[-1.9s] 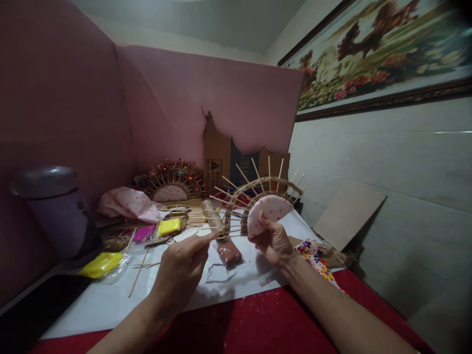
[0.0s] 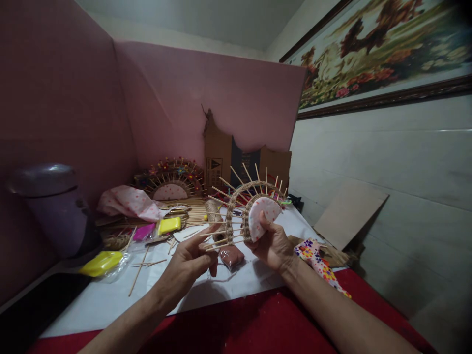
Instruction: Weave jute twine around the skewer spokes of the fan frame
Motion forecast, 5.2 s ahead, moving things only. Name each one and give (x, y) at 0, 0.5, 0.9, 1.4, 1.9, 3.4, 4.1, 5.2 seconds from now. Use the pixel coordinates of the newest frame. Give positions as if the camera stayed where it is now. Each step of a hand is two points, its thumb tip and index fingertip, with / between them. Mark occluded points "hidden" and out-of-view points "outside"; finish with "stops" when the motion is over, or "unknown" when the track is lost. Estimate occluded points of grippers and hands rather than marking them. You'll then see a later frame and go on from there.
fan frame with skewer spokes and pink dotted center: (256, 208) (258, 207) (263, 204) (266, 204) (265, 203) (258, 208) (256, 209) (265, 207)
strand of jute twine: (219, 243) (223, 244) (226, 248) (213, 247) (211, 236) (222, 249) stops
left hand: (218, 255)/(222, 225) (221, 249)/(228, 246) (225, 251)/(226, 256) (212, 247)/(214, 250) (212, 241)/(212, 240) (215, 256)/(224, 257) (218, 255)/(227, 253) (220, 260)/(228, 258)
right hand: (257, 215)/(255, 217) (262, 211)/(259, 214) (267, 208)/(264, 211) (268, 207)/(266, 209) (266, 209)/(265, 205) (256, 215)/(252, 217) (257, 213)/(254, 217) (250, 219)/(238, 218)

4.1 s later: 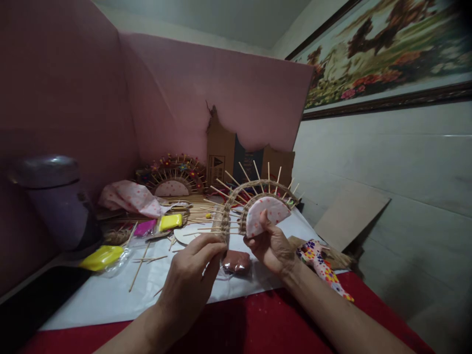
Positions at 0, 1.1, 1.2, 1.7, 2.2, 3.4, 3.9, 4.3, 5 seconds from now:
fan frame with skewer spokes and pink dotted center: (260, 207) (269, 206) (270, 206) (270, 208) (266, 207) (272, 204) (269, 205) stops
strand of jute twine: (226, 246) (228, 247) (229, 247) (228, 248) (227, 249) (211, 237) (225, 243) (226, 242) (221, 238)
left hand: (221, 253)/(230, 251) (223, 258)/(231, 257) (222, 258)/(229, 256) (222, 258)/(228, 257) (225, 251)/(229, 256) (212, 236)/(207, 248) (221, 253)/(229, 250) (223, 246)/(228, 244) (221, 243)/(225, 239)
right hand: (261, 212)/(257, 216) (253, 218)/(241, 217) (254, 219)/(243, 216) (255, 216)/(245, 214) (254, 217)/(244, 216) (254, 218)/(247, 222) (247, 223)/(235, 225) (244, 225)/(228, 229) (246, 222)/(240, 223)

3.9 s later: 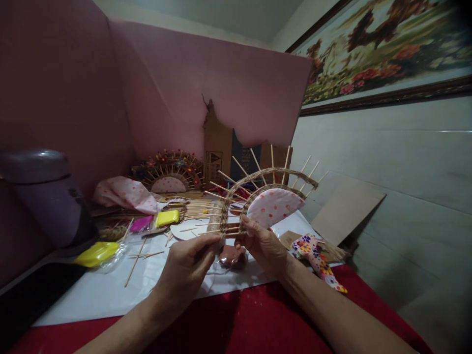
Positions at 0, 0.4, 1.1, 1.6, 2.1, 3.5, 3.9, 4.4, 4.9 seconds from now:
fan frame with skewer spokes and pink dotted center: (265, 200) (264, 201) (264, 202) (265, 202) (262, 203) (260, 202) (259, 203) (260, 203) (252, 207)
strand of jute twine: (221, 238) (222, 237) (217, 233) (213, 232) (214, 232) (209, 228) (207, 226) (207, 228) (210, 238)
left hand: (217, 248)/(225, 245) (218, 241)/(224, 239) (217, 238)/(220, 234) (213, 233)/(218, 234) (212, 237)/(217, 235) (204, 233)/(208, 230) (203, 231)/(206, 229) (206, 232)/(208, 230) (216, 239)/(215, 242)
right hand: (243, 218)/(231, 220) (240, 220)/(224, 224) (242, 217)/(237, 218) (244, 216)/(233, 212) (243, 216)/(235, 211) (239, 223)/(226, 226) (242, 221)/(230, 221) (247, 218)/(245, 219) (240, 226)/(230, 231)

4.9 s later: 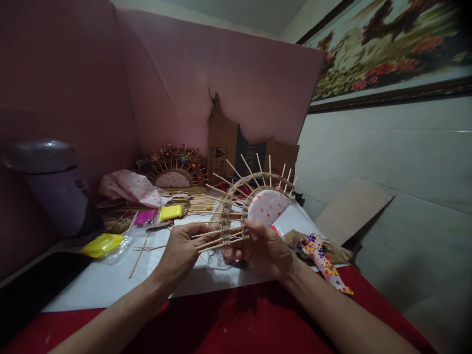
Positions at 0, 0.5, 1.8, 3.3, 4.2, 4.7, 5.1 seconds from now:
strand of jute twine: (215, 233) (217, 236) (229, 229) (218, 233) (219, 228) stops
left hand: (221, 235)/(220, 237) (225, 236)/(220, 243) (228, 249)/(233, 224) (215, 237)/(219, 237) (216, 236)/(222, 228) (215, 234)/(220, 229) (211, 232)/(215, 223)
right hand: (246, 222)/(235, 228) (245, 222)/(229, 225) (254, 208)/(239, 207) (248, 213)/(227, 208) (249, 212)/(228, 211) stops

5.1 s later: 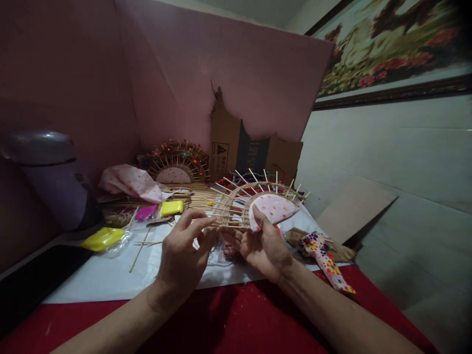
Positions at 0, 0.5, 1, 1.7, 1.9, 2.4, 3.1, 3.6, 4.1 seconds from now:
fan frame with skewer spokes and pink dotted center: (262, 205) (259, 203) (254, 205) (257, 204) (259, 202) (262, 199) (260, 199) (252, 204) (253, 203)
strand of jute twine: (218, 223) (220, 229) (217, 230) (212, 226) (212, 223) (214, 221) (205, 215) (211, 225) (210, 222)
left hand: (212, 228)/(216, 219) (224, 234)/(226, 224) (225, 239)/(227, 233) (221, 227)/(218, 238) (218, 226)/(219, 234) (211, 224)/(211, 231) (207, 219)/(205, 222) (217, 226)/(212, 233) (215, 222)/(208, 231)
right hand: (252, 208)/(232, 207) (251, 209)/(229, 212) (251, 213)/(233, 217) (247, 221)/(232, 218) (248, 218)/(233, 217) (251, 214)/(237, 213) (249, 217)/(235, 216) (243, 229)/(227, 233) (247, 226)/(230, 228)

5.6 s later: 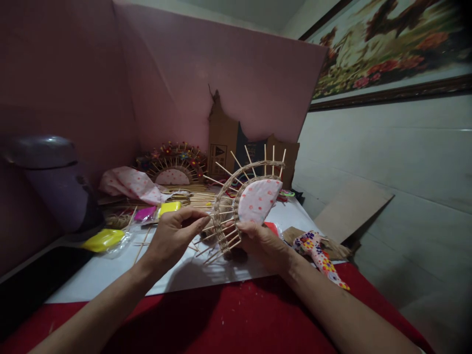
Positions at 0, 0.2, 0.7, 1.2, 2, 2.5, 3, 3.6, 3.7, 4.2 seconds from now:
fan frame with skewer spokes and pink dotted center: (249, 200) (249, 199) (249, 201) (244, 204) (244, 204) (277, 182) (313, 171) (320, 169) (320, 167) (294, 174)
spool of jute twine: (215, 222) (215, 222) (215, 222) (215, 222) (215, 222) (215, 222) (198, 209) (180, 172) (174, 166) (182, 169)
strand of jute twine: (211, 216) (207, 213) (203, 207) (210, 222) (213, 226) (213, 221) (174, 185) (161, 9) outside (193, 179)
left hand: (210, 220)/(213, 221) (206, 217)/(208, 218) (200, 212)/(199, 209) (214, 223)/(212, 229) (219, 229)/(217, 235) (212, 225)/(214, 233) (172, 189)/(174, 190) outside/(160, 24) outside (179, 185)/(191, 179)
right hand: (240, 226)/(226, 226) (240, 227)/(228, 228) (248, 223)/(234, 225) (249, 229)/(236, 233) (250, 230)/(236, 232) (280, 198)/(273, 193) (312, 182)/(307, 172) (321, 179)/(311, 169) (321, 179)/(312, 168) (292, 190)/(287, 183)

